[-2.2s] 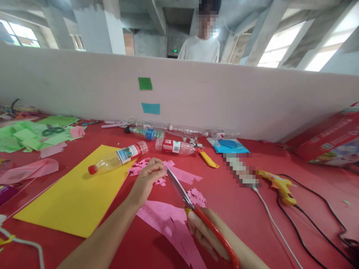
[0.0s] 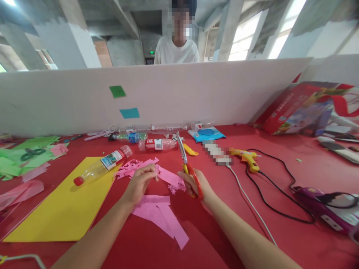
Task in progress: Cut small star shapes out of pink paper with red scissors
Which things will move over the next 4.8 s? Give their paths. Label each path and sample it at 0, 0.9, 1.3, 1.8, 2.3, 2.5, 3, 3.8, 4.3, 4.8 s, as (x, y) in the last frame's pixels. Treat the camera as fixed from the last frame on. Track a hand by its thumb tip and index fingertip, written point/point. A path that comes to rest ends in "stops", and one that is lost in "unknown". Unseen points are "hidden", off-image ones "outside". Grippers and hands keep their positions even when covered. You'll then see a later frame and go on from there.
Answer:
red-handled scissors: (188, 167) (191, 166) (184, 173) (176, 185) (174, 192) stops
pink paper strip with star cutout: (170, 177) (175, 167) (167, 174) (147, 158) (145, 156) stops
left hand: (157, 172)/(155, 181) (176, 186)/(174, 191) (169, 181)/(168, 185) (149, 167)/(146, 174) (146, 166)/(147, 172) (146, 166)/(145, 174) stops
right hand: (177, 172)/(188, 181) (180, 173)/(186, 177) (176, 183)/(180, 185) (167, 189)/(180, 195) (164, 202)/(180, 205) (165, 202)/(180, 205) (164, 199)/(179, 206) stops

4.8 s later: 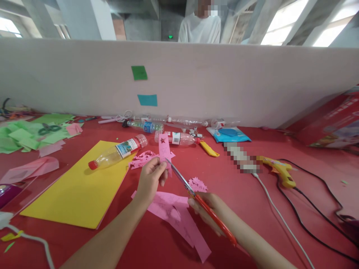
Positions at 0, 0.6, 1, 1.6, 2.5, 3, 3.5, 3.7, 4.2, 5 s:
pink paper strip with star cutout: (164, 152) (163, 152) (160, 153) (159, 155) (159, 155) (164, 150) (167, 150) (169, 152) (171, 154) (172, 157)
left hand: (166, 162)/(164, 173) (164, 159)/(161, 169) (167, 161)/(165, 171) (168, 161)/(167, 171) (170, 162)/(167, 171) (162, 157)/(160, 164) (161, 158)/(159, 158) (161, 158)/(161, 161) (162, 159)/(164, 159) (163, 161)/(163, 164)
right hand: (183, 200)/(200, 211) (190, 197)/(199, 214) (185, 199)/(193, 214) (188, 196)/(194, 216) (184, 195)/(195, 213) (180, 199)/(197, 210) (180, 201)/(196, 212) (182, 201)/(196, 214) stops

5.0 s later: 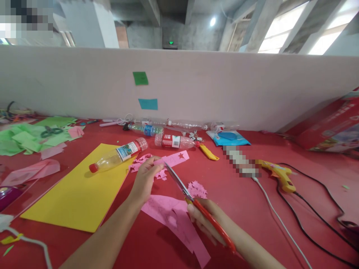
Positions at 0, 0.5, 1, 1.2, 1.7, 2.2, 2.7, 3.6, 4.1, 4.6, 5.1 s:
pink paper strip with star cutout: (172, 160) (172, 159) (172, 159) (169, 153) (169, 155) (169, 155) (169, 155) (174, 160) (177, 155) (172, 162) (168, 165)
left hand: (163, 164)/(163, 167) (162, 165)/(163, 167) (161, 162)/(160, 166) (163, 164)/(163, 170) (168, 166)/(168, 176) (168, 166)/(170, 173) (168, 166)/(168, 175) (159, 161)/(158, 166) (155, 158)/(156, 163) (162, 160)/(163, 170) (160, 161)/(157, 173)

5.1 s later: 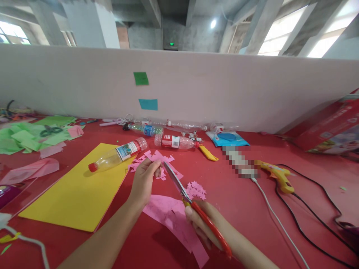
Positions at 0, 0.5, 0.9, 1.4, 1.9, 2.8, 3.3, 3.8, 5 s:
pink paper strip with star cutout: (168, 165) (170, 167) (170, 167) (169, 167) (169, 167) (177, 162) (178, 162) (178, 162) (162, 155)
left hand: (160, 160)/(157, 172) (161, 162)/(158, 173) (161, 162)/(161, 171) (161, 162)/(160, 170) (161, 162)/(160, 171) (164, 165)/(163, 177) (166, 167)/(165, 178) (165, 166)/(165, 177) (160, 160)/(160, 169)
right hand: (179, 207)/(195, 221) (181, 206)/(194, 222) (182, 203)/(193, 221) (179, 205)/(193, 222) (181, 205)/(194, 220) (187, 202)/(192, 221) (187, 200)/(189, 221) unknown

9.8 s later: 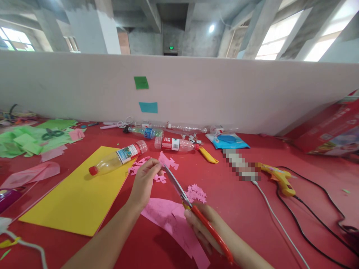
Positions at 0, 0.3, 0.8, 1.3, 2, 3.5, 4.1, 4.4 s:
left hand: (160, 164)/(161, 169) (160, 164)/(161, 171) (160, 165)/(160, 172) (160, 165)/(160, 172) (160, 165)/(160, 173) (165, 167)/(161, 178) stops

